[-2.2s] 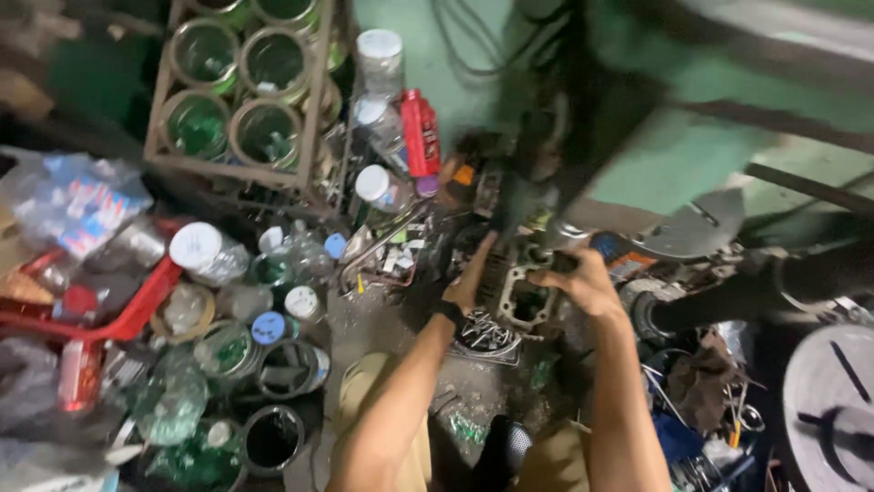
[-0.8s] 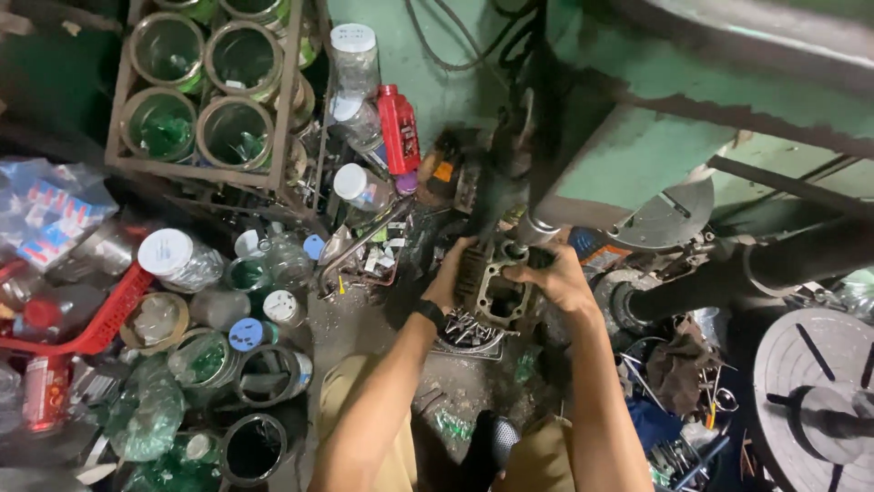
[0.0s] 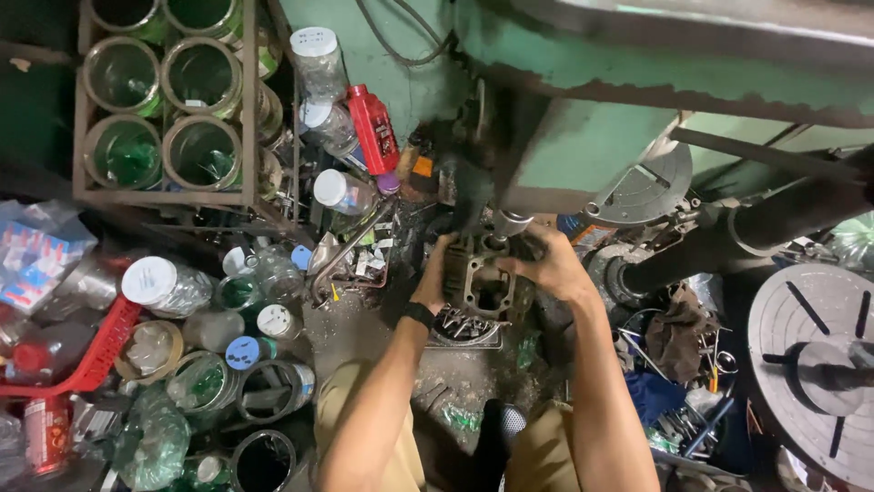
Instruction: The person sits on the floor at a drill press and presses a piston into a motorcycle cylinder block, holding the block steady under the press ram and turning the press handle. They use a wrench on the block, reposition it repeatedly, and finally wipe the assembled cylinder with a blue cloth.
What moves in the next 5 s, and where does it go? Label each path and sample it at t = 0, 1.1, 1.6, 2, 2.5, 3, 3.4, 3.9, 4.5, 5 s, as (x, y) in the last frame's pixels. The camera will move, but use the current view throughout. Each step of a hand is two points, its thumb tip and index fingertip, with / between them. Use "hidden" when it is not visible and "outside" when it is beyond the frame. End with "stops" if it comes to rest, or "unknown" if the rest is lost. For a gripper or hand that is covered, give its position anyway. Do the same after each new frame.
metal motorcycle cylinder block: (482, 279) (483, 280) (486, 274) (486, 281) (470, 275) (459, 224) (466, 281) (463, 281) (464, 278) (462, 271)
left hand: (449, 232)/(475, 238) (454, 229)/(479, 243) (455, 229)/(482, 244) (456, 232)/(473, 237) (467, 237)/(479, 243) (590, 284)/(598, 299) (421, 235)/(439, 240) (434, 238)/(462, 250) (433, 233)/(460, 243) (396, 164)/(379, 158)
right hand: (496, 270)/(498, 233) (492, 264)/(498, 235) (495, 262)/(499, 231) (498, 268)/(501, 238) (487, 270)/(497, 230) (458, 253)/(463, 219) (479, 270)/(488, 232) (469, 272)/(474, 246) (470, 267)/(465, 244) (462, 258)/(470, 228)

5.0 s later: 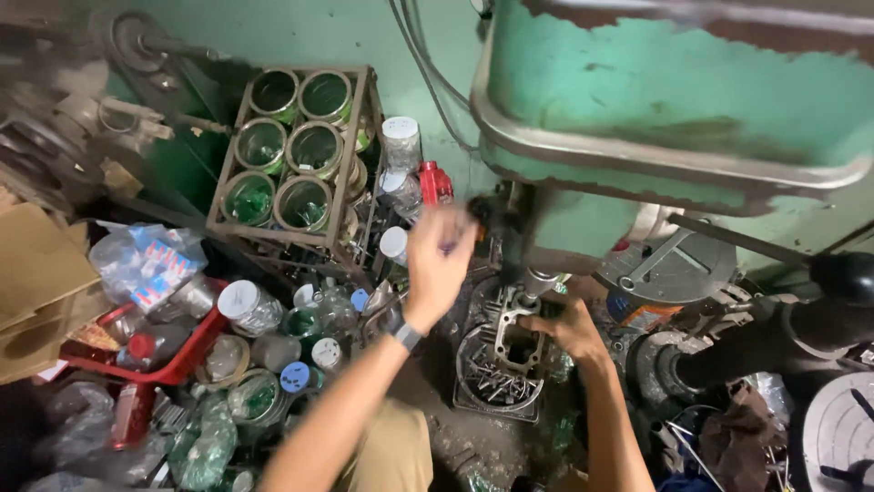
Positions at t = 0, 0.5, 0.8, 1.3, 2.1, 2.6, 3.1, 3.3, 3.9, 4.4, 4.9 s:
metal motorcycle cylinder block: (520, 336) (508, 334) (505, 339) (541, 335) (535, 338) (527, 337) (527, 335) (527, 339) (520, 328) (535, 368) outside
steel combination wrench: (654, 258) (654, 258) (654, 258) (658, 267) (656, 324) (603, 360) (547, 360) (565, 358) (447, 324) (462, 397) (511, 463)
left hand: (474, 229)/(461, 223) (477, 174)/(465, 146) (468, 287)/(484, 281) (503, 302)/(507, 302) (499, 302)/(510, 307) (493, 301)/(505, 304) (493, 303)/(505, 305) (493, 303)/(506, 305) (487, 306)/(488, 298) (509, 337)/(513, 343) (494, 473)/(475, 465)
right hand: (522, 323)/(531, 296) (517, 326)/(529, 293) (519, 321)/(528, 292) (623, 299)/(644, 300) (646, 377)/(634, 373) (606, 398)/(584, 402) (558, 402)/(543, 414) (579, 389)/(567, 398) (470, 261)/(455, 259) (405, 363)/(404, 342) outside/(503, 474)

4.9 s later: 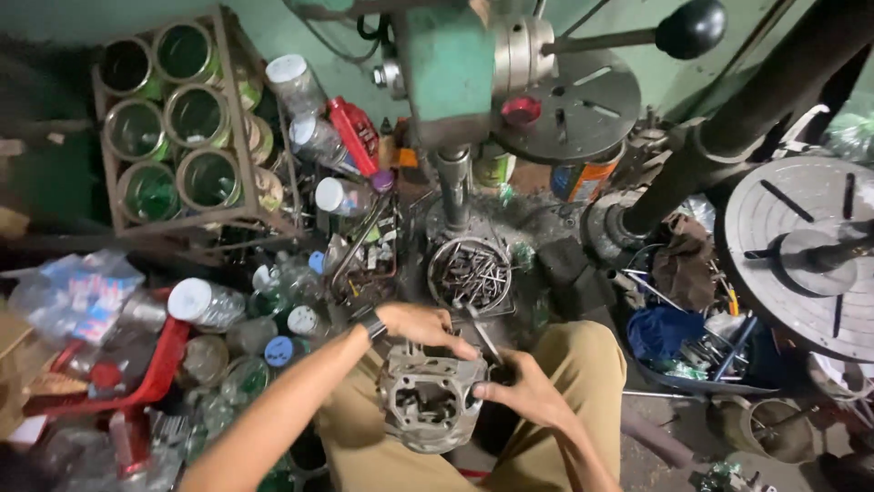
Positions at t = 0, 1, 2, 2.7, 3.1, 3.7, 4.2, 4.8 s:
metal motorcycle cylinder block: (430, 398) (476, 264) (471, 233) (459, 240) (456, 235) (472, 236) (464, 233) (475, 239)
steel combination wrench: (488, 342) (547, 300) (502, 210) (499, 213) (498, 209) (359, 268) (393, 178) (503, 229)
left hand: (471, 353)/(458, 355) (436, 248)/(448, 245) (435, 223)/(453, 218) (425, 224)/(444, 217) (420, 221)/(439, 215) (412, 213)/(433, 205) (411, 211)/(432, 205) (426, 227)/(447, 223)
right hand: (477, 391)/(483, 353) (529, 298)/(515, 308) (471, 205)/(486, 195) (459, 208)/(477, 192) (468, 207)/(489, 209) (378, 240)/(368, 250) (411, 165)/(394, 163) (538, 243)/(530, 233)

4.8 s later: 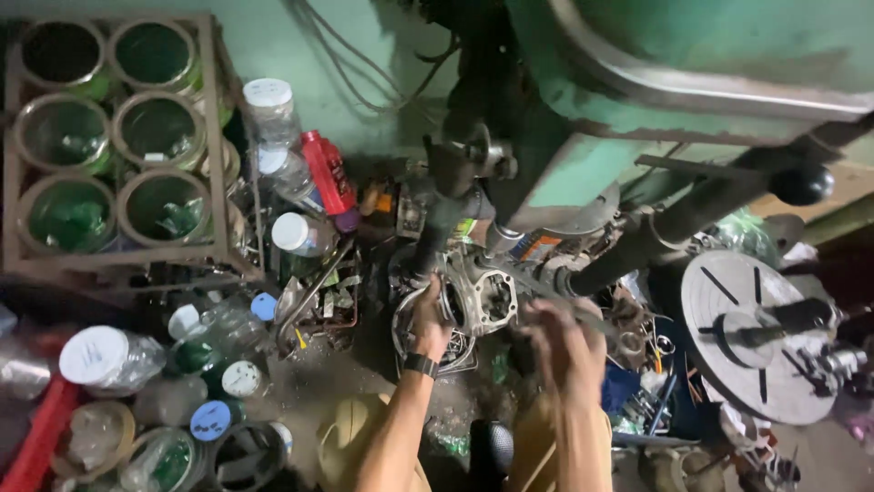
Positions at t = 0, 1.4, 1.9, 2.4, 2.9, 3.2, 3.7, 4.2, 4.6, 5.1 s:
metal motorcycle cylinder block: (478, 294) (482, 298) (478, 300) (480, 305) (485, 296) (489, 301) (481, 300) (478, 297) (486, 296) (487, 311)
steel combination wrench: (549, 294) (595, 318) (552, 324) (568, 247) (589, 290) (603, 321) (567, 322) (548, 330) (569, 301) hidden
right hand: (594, 313)/(573, 300) (628, 322)/(605, 324) (558, 312)/(536, 303) (572, 232)/(565, 248) (571, 199)/(570, 201) (609, 302)/(591, 302) (570, 306)/(550, 301) (551, 321)/(535, 304) (576, 291)/(559, 284) (545, 197)/(532, 194)

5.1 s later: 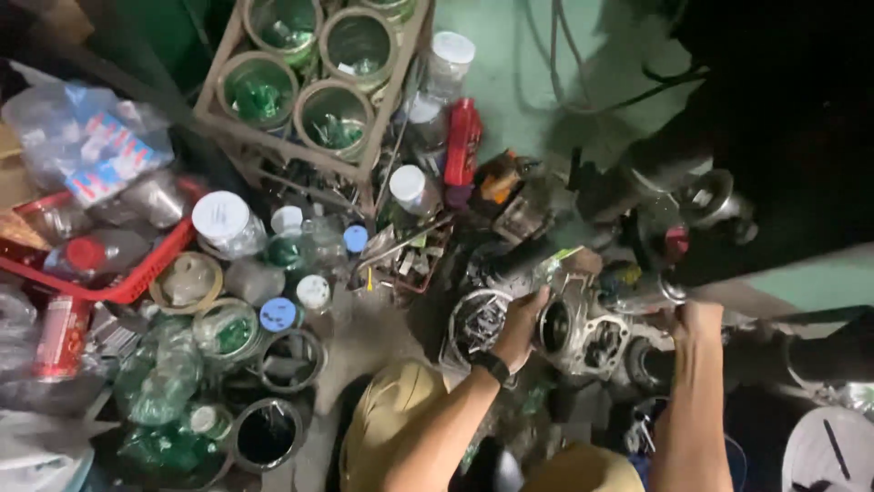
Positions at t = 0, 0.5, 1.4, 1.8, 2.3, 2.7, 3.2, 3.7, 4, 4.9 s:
metal motorcycle cylinder block: (583, 332) (584, 323) (571, 316) (568, 298) (550, 287) (560, 287) (567, 298) (567, 296) (572, 296) (559, 287)
left hand: (544, 281)/(558, 289) (544, 281)/(551, 282) (530, 280)/(546, 282) (583, 190)/(574, 165) (674, 143)/(673, 122) (566, 170)/(560, 172) (634, 240)/(652, 221) (648, 234)/(647, 219) (641, 231)/(648, 216) (509, 227)/(513, 230)
right hand: (698, 251)/(682, 242) (696, 257)/(701, 243) (741, 293)/(748, 270) (606, 293)/(633, 268) (558, 289)/(590, 248) (577, 285)/(592, 241) (585, 296)/(593, 251) (586, 296)/(591, 250) (588, 294)/(596, 249) (570, 283)/(587, 250)

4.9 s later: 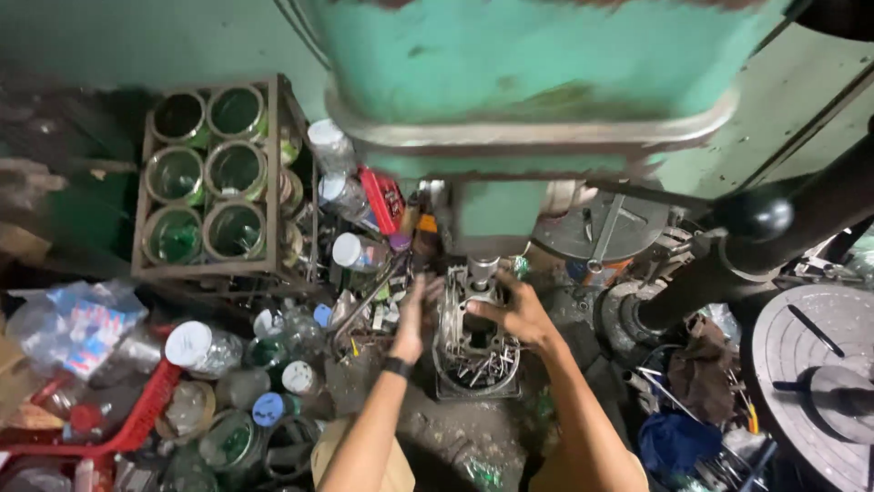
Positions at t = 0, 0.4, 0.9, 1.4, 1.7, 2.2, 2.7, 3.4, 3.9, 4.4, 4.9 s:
left hand: (420, 276)/(434, 275) (438, 280)/(469, 286) (435, 283)/(463, 280) (432, 284)/(457, 287) (432, 285)/(455, 286) (429, 287)/(450, 280) (496, 244)/(481, 215) (550, 237)/(557, 184) (531, 223)/(542, 215) (533, 225)/(541, 216) (393, 226)/(412, 223)

